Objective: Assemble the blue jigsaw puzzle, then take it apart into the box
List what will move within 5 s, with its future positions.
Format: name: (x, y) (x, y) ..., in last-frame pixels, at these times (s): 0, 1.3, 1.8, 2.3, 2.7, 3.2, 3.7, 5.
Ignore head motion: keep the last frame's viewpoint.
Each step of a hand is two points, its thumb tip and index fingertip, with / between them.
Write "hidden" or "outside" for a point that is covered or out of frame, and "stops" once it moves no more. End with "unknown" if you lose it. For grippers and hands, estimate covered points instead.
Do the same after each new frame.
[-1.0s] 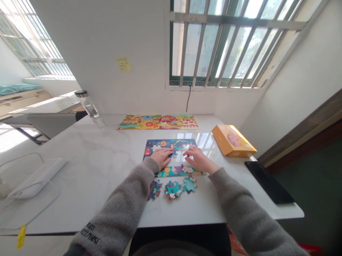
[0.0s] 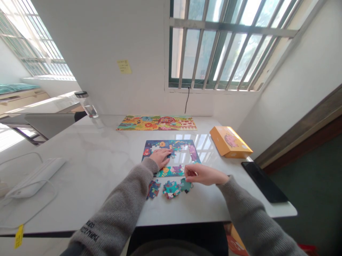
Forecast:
light teal jigsaw piece: (188, 176) (176, 154) (177, 151) (175, 152) (177, 157) (179, 161) stops
left hand: (169, 160)/(172, 154) (172, 161)/(176, 152) (171, 156)/(173, 149) (170, 160)/(171, 151) (173, 163)/(173, 155) (172, 164)/(174, 161) (172, 166)/(175, 164) (175, 168)/(179, 166)
right hand: (186, 180)/(189, 180) (179, 153)/(178, 148) (179, 155)/(176, 145) (178, 158)/(175, 148) (181, 163)/(177, 151) (183, 165)/(180, 158) (183, 165)/(180, 161) (185, 164)/(180, 163)

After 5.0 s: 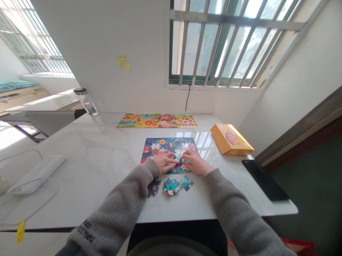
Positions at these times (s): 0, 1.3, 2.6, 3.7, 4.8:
teal patterned jigsaw piece: (186, 183) (186, 184) (173, 148) (173, 152) (179, 153)
left hand: (175, 166)/(180, 163) (173, 162)/(175, 162) (170, 149)/(169, 149) (171, 158)/(170, 149) (171, 160)/(174, 156)
right hand: (185, 162)/(180, 161) (190, 181)/(185, 177) (177, 149)/(181, 151) (177, 156)/(175, 148) (182, 154)/(178, 152)

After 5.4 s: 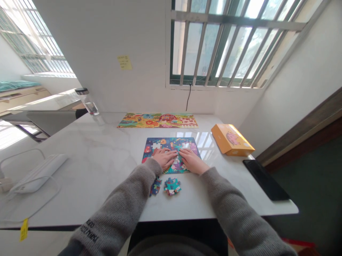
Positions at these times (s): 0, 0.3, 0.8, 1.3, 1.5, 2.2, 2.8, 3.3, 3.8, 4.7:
teal and white jigsaw piece: (172, 185) (172, 185) (172, 185) (172, 185) (172, 185) (172, 184) (176, 176) (173, 157) (173, 153) (173, 158)
left hand: (174, 161)/(178, 155) (174, 162)/(179, 155) (176, 162)/(180, 155) (177, 162)/(180, 155) (176, 161)/(179, 155) (169, 160)/(168, 160) (170, 159)/(170, 160) (171, 157)/(171, 155) (173, 155)/(167, 154) (170, 163)/(172, 158)
right hand: (183, 158)/(176, 153) (185, 157)/(178, 153) (188, 158)/(180, 155) (188, 158)/(181, 156) (187, 159)/(181, 156) (176, 185)/(174, 181) (179, 183)/(177, 174) (177, 161)/(171, 155) (177, 158)/(174, 152) (177, 162)/(174, 156)

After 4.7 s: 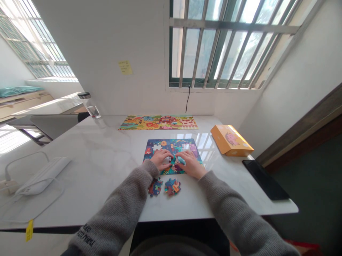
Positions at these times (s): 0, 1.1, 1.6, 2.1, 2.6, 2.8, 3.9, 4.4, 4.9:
dark blue and orange jigsaw piece: (172, 186) (172, 186) (172, 186) (172, 186) (172, 186) (172, 186) (173, 185) (174, 159) (170, 150)
left hand: (170, 164)/(172, 159) (170, 164)/(172, 159) (170, 164)/(172, 161) (171, 164)/(173, 161) (173, 166)/(174, 160) (173, 165)/(174, 161) (170, 163)/(172, 162) (171, 155)/(171, 153) (169, 151)/(168, 147)
right hand: (177, 163)/(175, 157) (176, 164)/(174, 161) (178, 163)/(173, 161) (179, 165)/(171, 160) (181, 167)/(174, 163) (180, 167)/(174, 164) (176, 193)/(172, 184) (177, 165)/(175, 157) (174, 151)/(170, 143)

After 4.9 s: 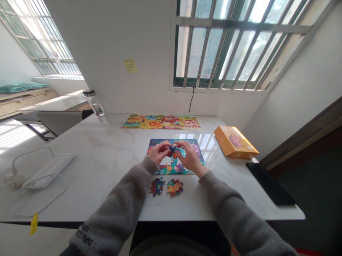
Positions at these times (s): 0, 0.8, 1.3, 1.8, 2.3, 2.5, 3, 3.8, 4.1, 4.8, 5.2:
dark blue and orange jigsaw piece: (173, 149) (176, 152) (176, 158) (174, 162) (174, 162) (174, 162) (172, 157) (166, 153) (165, 153) (167, 153) (170, 153)
left hand: (172, 150)/(171, 146) (173, 158)/(174, 152) (166, 162)/(165, 158) (165, 165)/(165, 160) (165, 163)/(164, 160) (165, 161)/(164, 159) (167, 161)/(165, 158) (159, 156)/(161, 156) (160, 157)/(162, 155) (161, 160)/(164, 153) (163, 159)/(167, 153)
right hand: (177, 151)/(174, 143) (179, 154)/(177, 147) (180, 157)/(175, 154) (178, 162)/(173, 161) (177, 163)/(173, 161) (177, 163)/(174, 162) (174, 162)/(171, 155) (169, 156)/(166, 152) (169, 155)/(166, 152) (173, 157)/(169, 154) (174, 159)/(169, 156)

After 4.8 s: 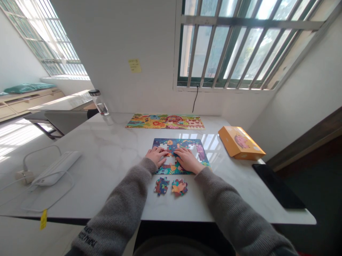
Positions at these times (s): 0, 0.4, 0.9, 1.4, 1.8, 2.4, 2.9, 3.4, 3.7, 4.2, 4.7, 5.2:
orange jigsaw piece: (179, 187) (179, 187) (179, 187) (179, 186) (180, 186) (180, 170) (173, 153) (176, 156) (177, 155) (173, 160) stops
left hand: (165, 159)/(168, 153) (168, 159)/(171, 153) (168, 160)/(171, 153) (167, 160)/(170, 153) (167, 160)/(170, 153) (170, 154)/(172, 153) (173, 152)/(172, 149) (173, 156)/(174, 149) (174, 160)/(174, 153) (167, 164)/(167, 158) stops
right hand: (177, 157)/(173, 153) (178, 159)/(173, 156) (179, 164)/(174, 161) (184, 194)/(181, 190) (187, 191)/(179, 184) (184, 176)/(179, 168) (177, 157)/(174, 152) (180, 156)/(179, 154) (181, 153)/(182, 154) (182, 157)/(178, 158) (180, 162)/(175, 162) (180, 163)/(174, 161)

